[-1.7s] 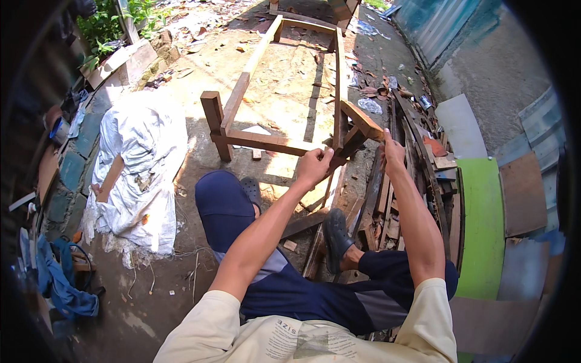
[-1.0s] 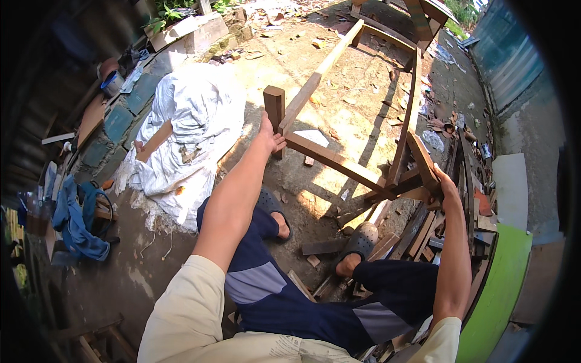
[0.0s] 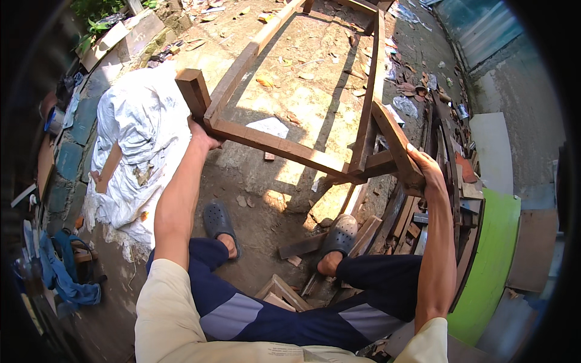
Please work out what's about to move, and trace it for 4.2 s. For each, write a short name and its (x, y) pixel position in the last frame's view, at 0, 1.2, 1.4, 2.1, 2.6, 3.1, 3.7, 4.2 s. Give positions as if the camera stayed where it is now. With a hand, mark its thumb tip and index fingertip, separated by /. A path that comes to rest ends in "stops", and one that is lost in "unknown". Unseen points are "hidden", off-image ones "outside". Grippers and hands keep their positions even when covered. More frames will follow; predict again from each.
wooden bench frame: (300, 118) (325, 74) (324, 88) (314, 70) (294, 69) (342, 108) (358, 119) (361, 125)
hand saw with wooden handle: (409, 186) (403, 184) (423, 188) (349, 157) (333, 146) (406, 172) (398, 194) (396, 212)
left hand: (192, 113)/(216, 112) (285, 11)/(259, 8) (295, 53)/(264, 30) (241, 21)/(258, 37) (223, 11)/(245, 22) (262, 53)/(280, 66) (280, 70)/(291, 79) (274, 70)/(277, 69)
right hand: (410, 147)/(407, 155) (405, 183)/(402, 191) (427, 169)/(425, 180) (336, 102)/(338, 132) (315, 104)/(323, 122) (398, 125)/(395, 140) (409, 158)/(395, 171) (410, 166)/(392, 171)

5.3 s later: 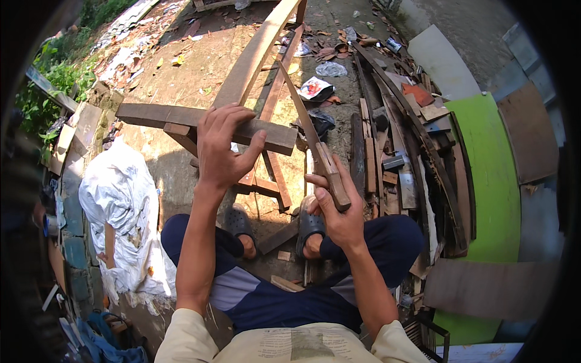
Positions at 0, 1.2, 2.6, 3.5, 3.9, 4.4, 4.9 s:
wooden bench frame: (234, 102) (242, 102) (243, 97) (245, 95) (237, 98) (240, 94) (242, 91)
hand saw with wooden handle: (314, 141) (298, 183) (317, 205) (313, 185) (318, 210) (306, 188) (311, 189)
left hand: (260, 133)/(249, 114) (273, 136)/(260, 119) (284, 127)/(264, 116) (275, 128)/(257, 119) (275, 127)/(260, 122) (276, 125)/(259, 116) (274, 120)/(260, 114)
right hand: (320, 187)/(333, 156) (306, 250)/(323, 213) (331, 263)/(341, 230) (333, 240)/(337, 204) (339, 280)/(347, 243) (324, 250)/(331, 215) (329, 258)/(333, 223)

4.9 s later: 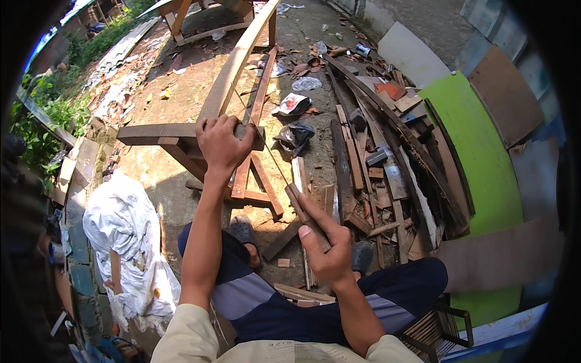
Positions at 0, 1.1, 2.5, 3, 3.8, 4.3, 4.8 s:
hand saw with wooden handle: (280, 171) (273, 160) (281, 176) (269, 160) (284, 187) (276, 172) (279, 169)
right hand: (306, 231)/(305, 199) (303, 220)/(299, 189) (310, 238)/(307, 205) (294, 220)/(291, 189) (304, 236)/(304, 203) (296, 233)/(296, 200) (301, 224)/(298, 192)

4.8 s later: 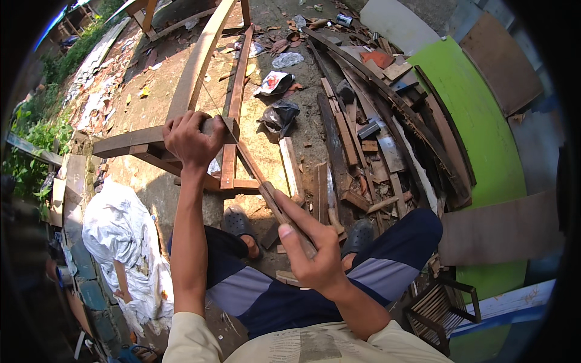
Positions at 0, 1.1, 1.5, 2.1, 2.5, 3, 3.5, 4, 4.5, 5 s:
hand saw with wooden handle: (251, 165) (239, 151) (238, 144) (239, 161) (234, 140) (234, 138) (238, 149) (234, 142) (233, 141) (237, 146)
right hand: (283, 225)/(276, 189) (263, 200)/(259, 168) (270, 195)/(265, 162) (270, 222)/(264, 184) (266, 198)/(262, 162) (269, 199)/(267, 163) (269, 209)/(265, 174) stops

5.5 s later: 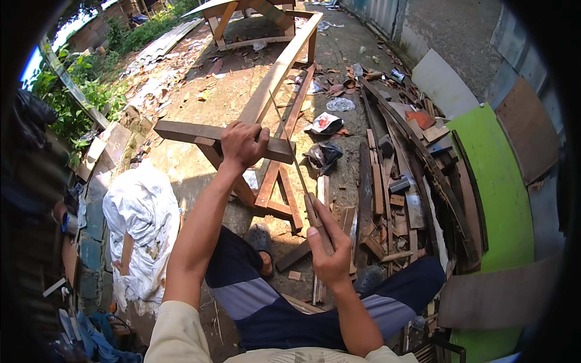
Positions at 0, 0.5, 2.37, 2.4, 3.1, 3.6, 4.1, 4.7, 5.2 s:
hand saw with wooden handle: (300, 174) (299, 165) (309, 203) (314, 216) (300, 153) (295, 141) (296, 141) (301, 169) (303, 176)
right hand: (314, 233)/(320, 203) (313, 211)/(317, 184) (324, 259)/(327, 231) (330, 277)/(333, 249) (316, 211)/(319, 184) (313, 204)/(317, 178) (313, 199)/(318, 173) (319, 232)/(323, 206) (320, 241)/(324, 213)

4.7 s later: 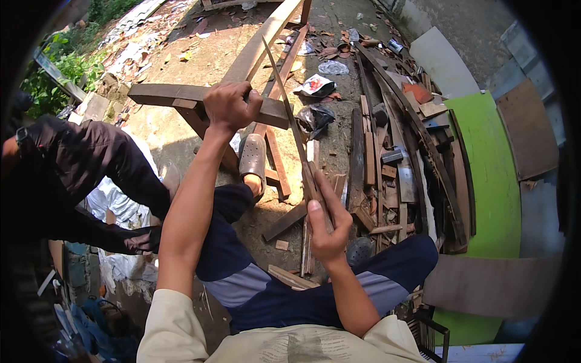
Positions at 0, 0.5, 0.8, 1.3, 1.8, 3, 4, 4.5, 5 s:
hand saw with wooden handle: (296, 136) (299, 144) (296, 132) (291, 113) (292, 113) (299, 153) (299, 161) (300, 160) (300, 157)
right hand: (316, 210)/(321, 180) (316, 220)/(321, 188) (317, 206)/(319, 178) (310, 185)/(315, 155) (313, 187)/(316, 156) (320, 228)/(325, 196) (314, 235)/(322, 204) (319, 236)/(323, 208) (318, 237)/(324, 208)

